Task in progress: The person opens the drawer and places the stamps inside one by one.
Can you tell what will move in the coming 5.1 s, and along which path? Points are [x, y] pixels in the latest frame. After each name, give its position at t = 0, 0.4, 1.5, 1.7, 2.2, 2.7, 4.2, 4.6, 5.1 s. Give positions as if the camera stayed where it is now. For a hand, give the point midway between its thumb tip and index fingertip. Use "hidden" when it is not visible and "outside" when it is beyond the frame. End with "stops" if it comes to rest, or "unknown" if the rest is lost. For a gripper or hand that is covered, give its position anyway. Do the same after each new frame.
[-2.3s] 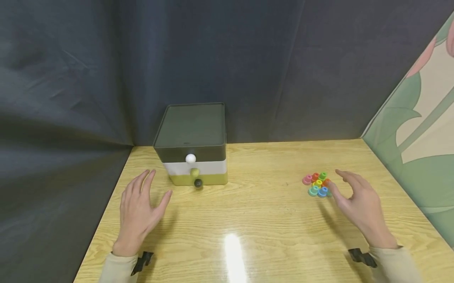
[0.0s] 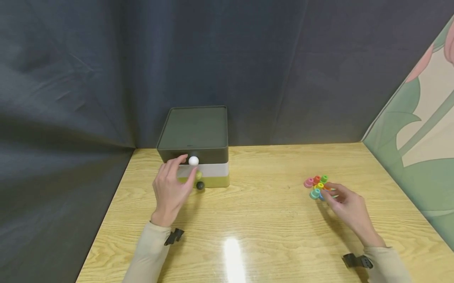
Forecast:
dark green drawer with white knob: [194, 156] [194, 156] [192, 164] [192, 165] [190, 171] [190, 175] stops
teal stamp: [315, 193] [315, 193] [315, 193] [315, 193] [315, 193] [315, 193] [316, 192] [314, 185] [309, 181]
left hand: [197, 162] [200, 162] [197, 175] [196, 177] [195, 185] [195, 192] [193, 194] [185, 193] [165, 186]
right hand: [328, 189] [327, 190] [327, 192] [325, 193] [321, 193] [321, 193] [324, 189] [321, 182] [316, 179]

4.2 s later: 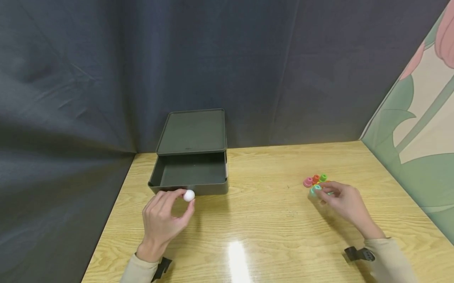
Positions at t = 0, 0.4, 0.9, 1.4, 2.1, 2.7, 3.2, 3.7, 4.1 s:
teal stamp: [315, 190] [313, 183] [307, 180] [304, 176] [296, 168] [286, 162] [274, 156] [263, 154] [254, 155]
left hand: [193, 195] [184, 194] [165, 187] [157, 173] [161, 166] [161, 166] [163, 168] stops
right hand: [322, 188] [319, 181] [314, 178] [310, 173] [304, 166] [294, 160] [282, 154] [271, 153] [261, 156]

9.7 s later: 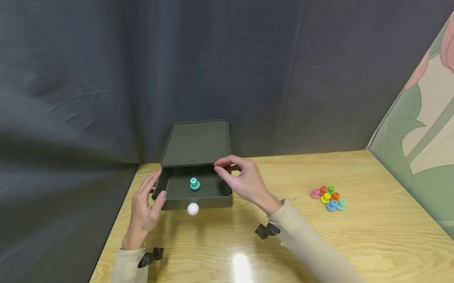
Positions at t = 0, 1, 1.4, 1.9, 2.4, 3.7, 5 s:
right hand: [221, 169] [254, 176] [267, 181] [282, 187] [299, 190] [344, 200] [338, 202]

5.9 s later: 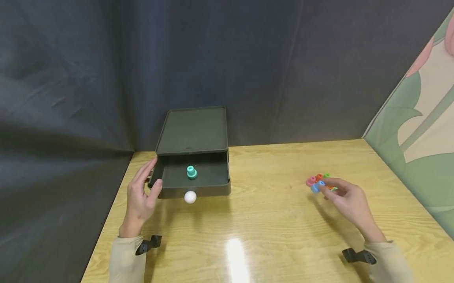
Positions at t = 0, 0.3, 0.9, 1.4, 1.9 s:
blue stamp: [318, 186] [316, 182] [300, 172] [284, 168] [260, 159]
right hand: [325, 184] [323, 180] [307, 169] [291, 165] [265, 158]

